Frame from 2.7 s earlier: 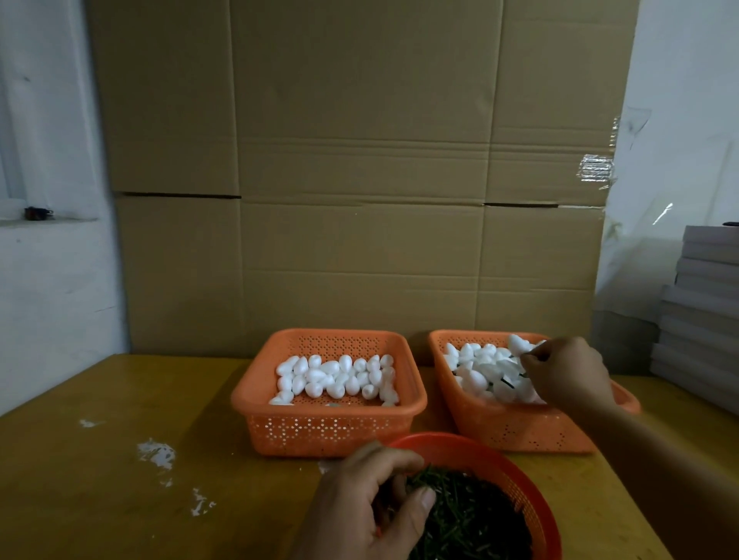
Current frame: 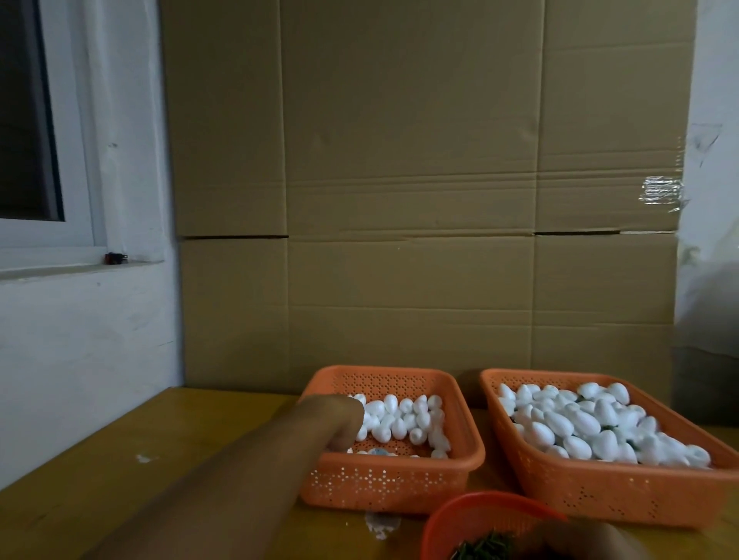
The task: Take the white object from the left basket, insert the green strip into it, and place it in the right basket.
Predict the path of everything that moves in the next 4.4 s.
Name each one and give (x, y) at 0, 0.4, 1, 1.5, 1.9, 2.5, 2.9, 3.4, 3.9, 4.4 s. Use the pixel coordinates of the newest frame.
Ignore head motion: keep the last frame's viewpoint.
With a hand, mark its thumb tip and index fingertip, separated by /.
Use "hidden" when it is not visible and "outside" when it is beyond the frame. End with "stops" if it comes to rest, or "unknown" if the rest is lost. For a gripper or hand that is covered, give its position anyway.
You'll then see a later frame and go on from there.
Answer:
white foam bud: hidden (377, 413) (424, 464) (480, 528) (476, 507) (462, 509) (454, 506) (455, 516) (459, 523) (463, 522)
short green stem: hidden hidden hidden hidden hidden (506, 530) (497, 514) (479, 526) (483, 533) (484, 535)

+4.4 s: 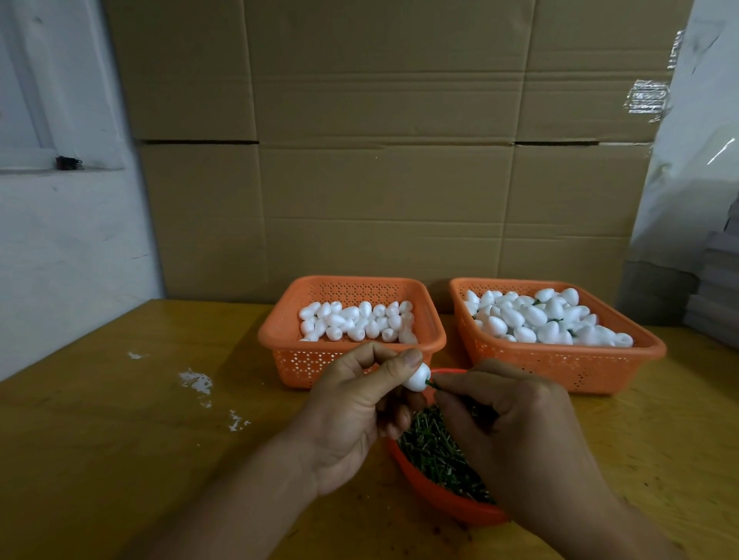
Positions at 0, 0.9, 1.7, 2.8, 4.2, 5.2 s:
white foam bud: (416, 375) (420, 368) (425, 359) (550, 285) hidden hidden
left hand: (424, 363)/(417, 373) (440, 371)/(433, 362) (434, 367)/(441, 369) (433, 370)/(446, 378) (364, 311)/(353, 335) (328, 339)/(341, 305)
right hand: (438, 403)/(422, 380) (430, 395)/(418, 383) (429, 392)/(422, 401) (559, 297)/(563, 321) (479, 357)/(511, 385) (461, 376)/(488, 397)

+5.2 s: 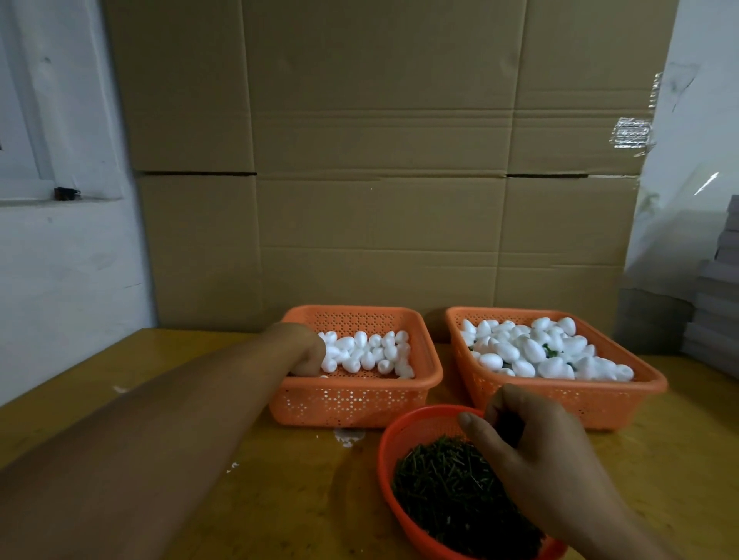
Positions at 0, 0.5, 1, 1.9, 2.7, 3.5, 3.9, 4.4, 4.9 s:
white foam bud: hidden hidden (366, 341) (434, 425) (412, 409) (408, 414) (409, 417) (413, 423) (415, 409)
short green stem: hidden hidden hidden hidden (453, 396) (433, 412) (430, 418) (425, 432) hidden
left hand: (322, 372)/(336, 336) (337, 374)/(326, 370) (364, 354)/(378, 335) (433, 414)/(451, 400) (418, 406)/(424, 402) (403, 393)/(419, 423) (406, 395)/(423, 424) (411, 402)/(426, 426) (427, 413)/(435, 411)
right hand: (459, 416)/(488, 440) (456, 423)/(485, 444) (447, 440)/(476, 456) (452, 497)/(466, 492) (463, 404)/(443, 404) (453, 427)/(439, 408) (446, 433)/(438, 427) (437, 444)/(428, 429) (433, 438)/(424, 426)

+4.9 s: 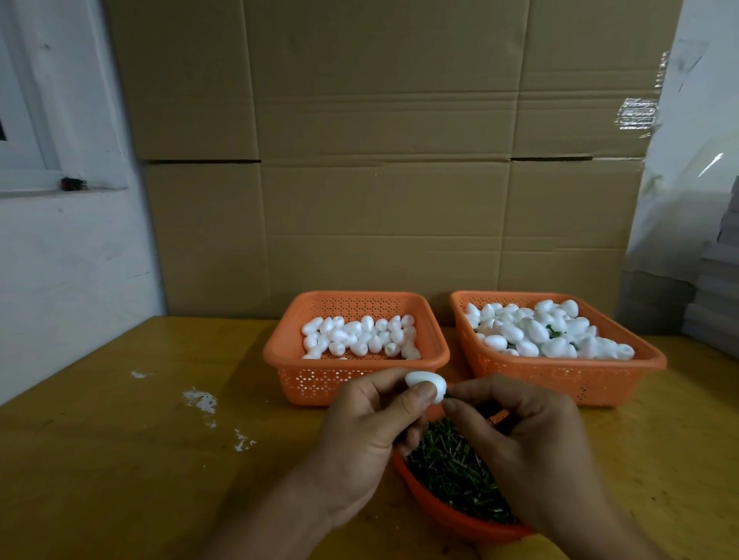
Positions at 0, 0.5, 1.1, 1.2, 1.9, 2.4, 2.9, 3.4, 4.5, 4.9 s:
white foam bud: (426, 386) (419, 382) (428, 376) (432, 374) (544, 294) (554, 299) hidden hidden hidden hidden
left hand: (437, 389)/(445, 388) (439, 385)/(443, 402) (451, 386)/(453, 386) (454, 393)/(455, 374) (469, 430)/(452, 377) (468, 439)/(458, 391) (467, 436)/(461, 434) (460, 430)/(457, 427) (313, 355)/(318, 340) unknown
right hand: (443, 412)/(436, 401) (436, 413)/(430, 402) (439, 409)/(425, 401) (445, 406)/(432, 399) (543, 311)/(542, 314) (553, 301)/(555, 320) (552, 310)/(556, 320) (561, 321)/(549, 330) (452, 415)/(441, 410) (450, 423)/(440, 412)

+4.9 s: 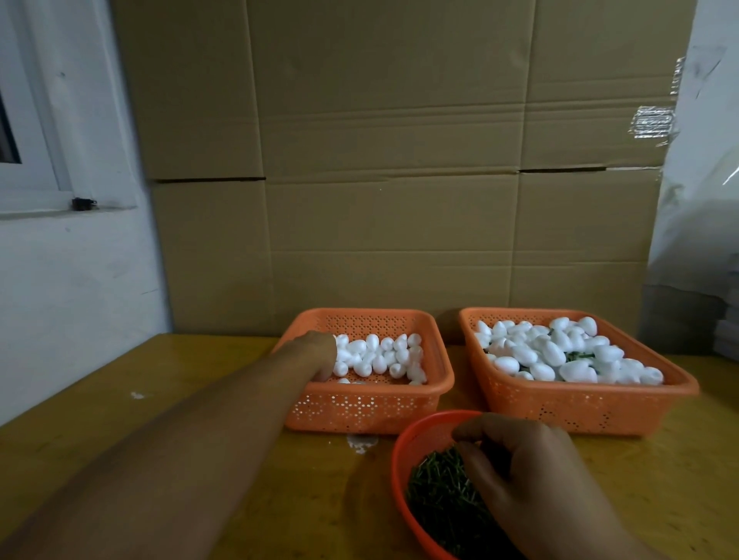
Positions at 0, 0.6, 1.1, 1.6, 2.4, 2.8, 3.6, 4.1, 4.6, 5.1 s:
white foam bud: hidden hidden (395, 342) (414, 397) (410, 400) (403, 409) (395, 419) (402, 426) (403, 429) (409, 438)
short green stem: hidden hidden hidden hidden hidden hidden (436, 427) (418, 429) (418, 431) (418, 441)
right hand: (456, 457)/(446, 445) (457, 455)/(446, 447) (457, 454)/(445, 444) (457, 479)/(444, 468) (460, 520)/(462, 503) (469, 516)/(476, 509) (452, 454)/(445, 429) (437, 449)/(429, 435) (434, 450)/(427, 439) (422, 455)/(420, 447)

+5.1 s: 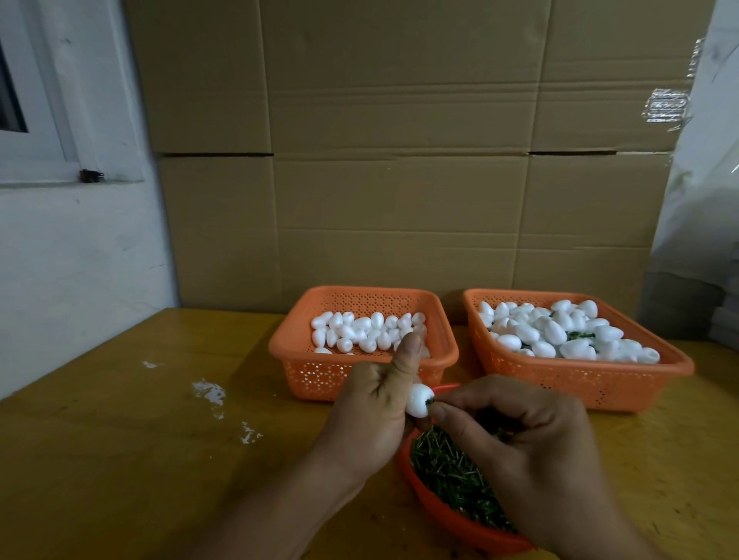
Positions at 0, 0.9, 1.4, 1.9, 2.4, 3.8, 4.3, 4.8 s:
white foam bud: (419, 401) (444, 367) (441, 369) (449, 360) (548, 299) hidden hidden hidden
left hand: (420, 337)/(427, 420) (450, 376)/(457, 375) (449, 377)/(456, 379) (451, 375)/(465, 374) (450, 394)/(463, 396) (379, 292)/(375, 321) (341, 352)/(344, 320) (347, 342)/(342, 336)
right hand: (433, 415)/(431, 407) (447, 394)/(439, 400) (441, 396)/(433, 411) (457, 389)/(444, 395) (554, 314)/(546, 323) (501, 396)/(482, 384) (489, 407)/(473, 394) (483, 424)/(469, 399)

